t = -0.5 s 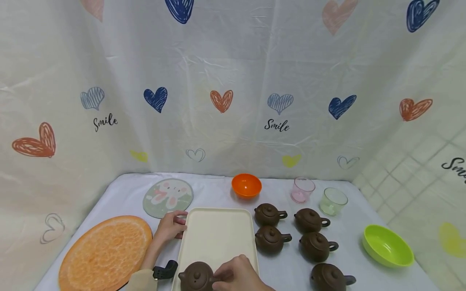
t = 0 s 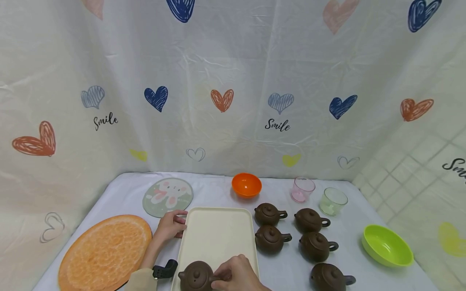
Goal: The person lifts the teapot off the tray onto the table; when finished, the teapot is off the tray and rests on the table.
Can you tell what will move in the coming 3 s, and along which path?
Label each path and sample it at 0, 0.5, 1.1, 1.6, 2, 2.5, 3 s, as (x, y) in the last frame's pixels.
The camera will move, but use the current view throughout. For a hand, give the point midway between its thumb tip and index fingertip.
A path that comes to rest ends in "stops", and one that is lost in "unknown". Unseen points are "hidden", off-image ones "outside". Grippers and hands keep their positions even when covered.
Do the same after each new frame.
brown clay teapot: (198, 276) (203, 278) (243, 269) (263, 271) (267, 272) (272, 273) (275, 273)
right hand: (218, 285) (223, 279) (265, 268) (285, 270) (288, 272) (294, 274) (296, 275)

